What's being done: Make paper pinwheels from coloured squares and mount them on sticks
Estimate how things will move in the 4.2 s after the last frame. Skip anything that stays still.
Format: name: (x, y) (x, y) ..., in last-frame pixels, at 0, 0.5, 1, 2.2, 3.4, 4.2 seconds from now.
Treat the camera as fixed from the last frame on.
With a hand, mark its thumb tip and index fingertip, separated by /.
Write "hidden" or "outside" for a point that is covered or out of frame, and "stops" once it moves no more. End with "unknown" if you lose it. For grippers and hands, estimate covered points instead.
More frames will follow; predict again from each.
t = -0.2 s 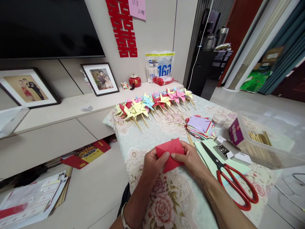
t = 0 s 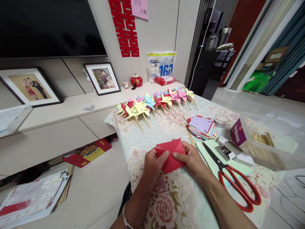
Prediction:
red paper square for a pinwheel: (171, 155) (169, 155) (169, 148) (180, 145) (177, 140) (180, 136)
left hand: (169, 152)/(168, 151) (166, 149)/(164, 150) (166, 148)/(161, 146) (182, 141)/(181, 138) (177, 142)/(177, 135) (180, 143)/(179, 138)
right hand: (172, 154)/(171, 145) (174, 153)/(172, 141) (175, 154)/(172, 142) (189, 138)/(188, 132) (183, 143)/(183, 135) (184, 140)/(186, 133)

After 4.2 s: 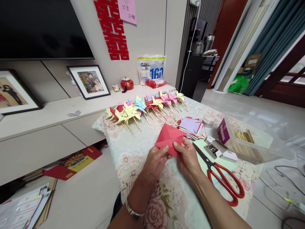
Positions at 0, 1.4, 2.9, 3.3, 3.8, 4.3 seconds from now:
red paper square for a pinwheel: (170, 139) (176, 139) (160, 142) (160, 141) (161, 142) (163, 143)
left hand: (169, 146)/(169, 141) (174, 148)/(172, 140) (164, 142)/(160, 141) (164, 143)/(161, 141) (165, 144)/(164, 144) (166, 146)/(167, 152)
right hand: (173, 143)/(175, 135) (176, 143)/(176, 141) (170, 151)/(164, 151) (171, 151)/(164, 148) (171, 149)/(166, 150) (170, 149)/(168, 152)

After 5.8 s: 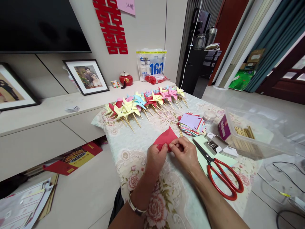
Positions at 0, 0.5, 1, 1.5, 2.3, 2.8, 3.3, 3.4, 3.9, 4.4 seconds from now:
red paper square for a pinwheel: (166, 139) (167, 150) (168, 152) (171, 145) (172, 142) (161, 140) (159, 139) (159, 139) (163, 140) (164, 141)
left hand: (167, 144)/(168, 153) (165, 153)/(167, 155) (166, 158)/(168, 162) (169, 141)/(168, 145) (176, 143)/(175, 143) (163, 141)/(163, 141) (162, 140)/(162, 143) (163, 140)/(162, 144) (165, 143)/(165, 148) (167, 144)/(166, 148)
right hand: (172, 143)/(171, 146) (170, 144)/(170, 132) (165, 153)/(170, 133) (172, 145)/(176, 129) (173, 141)/(179, 129) (177, 140)/(177, 137) (170, 148)/(164, 150) (168, 149)/(164, 150) (171, 146)/(170, 151) (172, 147)/(172, 151)

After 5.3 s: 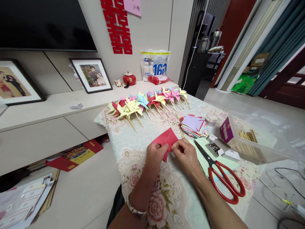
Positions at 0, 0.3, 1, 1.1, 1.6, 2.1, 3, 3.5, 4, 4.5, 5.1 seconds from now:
red paper square for a pinwheel: (167, 141) (167, 140) (169, 147) (169, 150) (171, 151) (174, 149) (176, 142) (167, 142) (162, 140) (164, 140) (168, 141)
left hand: (170, 145)/(169, 149) (169, 144)/(168, 150) (170, 150)/(169, 152) (169, 153)/(169, 154) (170, 154)/(170, 153) (173, 149)/(170, 143) (179, 142)/(177, 140) (169, 141)/(169, 138) (164, 139)/(161, 143) (166, 140)/(165, 143) (169, 142)/(166, 148)
right hand: (174, 148)/(173, 152) (174, 148)/(172, 152) (174, 146)/(170, 135) (172, 148)/(170, 136) (171, 152)/(170, 136) (174, 149)/(173, 133) (176, 141)/(181, 129) (179, 139)/(180, 130) (175, 147)/(166, 148) (171, 149)/(168, 152) (174, 148)/(173, 152)

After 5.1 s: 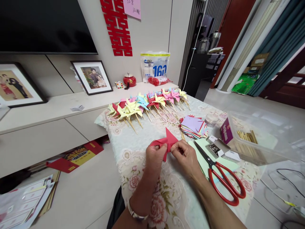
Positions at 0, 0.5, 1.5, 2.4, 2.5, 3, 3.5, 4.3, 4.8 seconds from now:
red paper square for a pinwheel: (167, 142) (169, 143) (168, 143) (172, 154) (172, 154) (176, 145) (179, 142) (171, 142) (163, 141)
left hand: (168, 143)/(166, 149) (169, 144)/(167, 147) (169, 145)/(167, 149) (168, 154)/(164, 155) (168, 154)/(164, 155) (171, 137)/(169, 138) (181, 144)/(179, 143) (174, 142)/(172, 138) (164, 140)/(161, 146)
right hand: (174, 149)/(173, 153) (174, 149)/(173, 154) (174, 146)/(174, 151) (172, 154)/(173, 133) (172, 154)/(173, 133) (178, 145)/(183, 129) (180, 141)/(186, 128) (180, 140)/(182, 130) (177, 147)/(168, 148)

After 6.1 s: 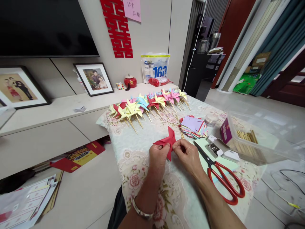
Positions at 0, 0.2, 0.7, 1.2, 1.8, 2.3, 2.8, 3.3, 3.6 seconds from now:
red paper square for a pinwheel: (169, 142) (170, 142) (171, 143) (171, 143) (171, 145) (173, 146) stops
left hand: (172, 144)/(170, 147) (171, 144)/(171, 147) (173, 144)/(171, 150) (173, 145)/(170, 151) (174, 144)/(175, 143) (178, 147)/(179, 145) (177, 150)/(176, 152) (178, 149)/(177, 150) (175, 147)/(175, 148)
right hand: (175, 147)/(174, 151) (175, 147)/(175, 151) (176, 147)/(176, 152) (175, 147)/(175, 152) (181, 139)/(185, 129) (176, 146)/(180, 130) (177, 149)/(178, 131) (176, 149)/(175, 133) (192, 141)/(189, 138)

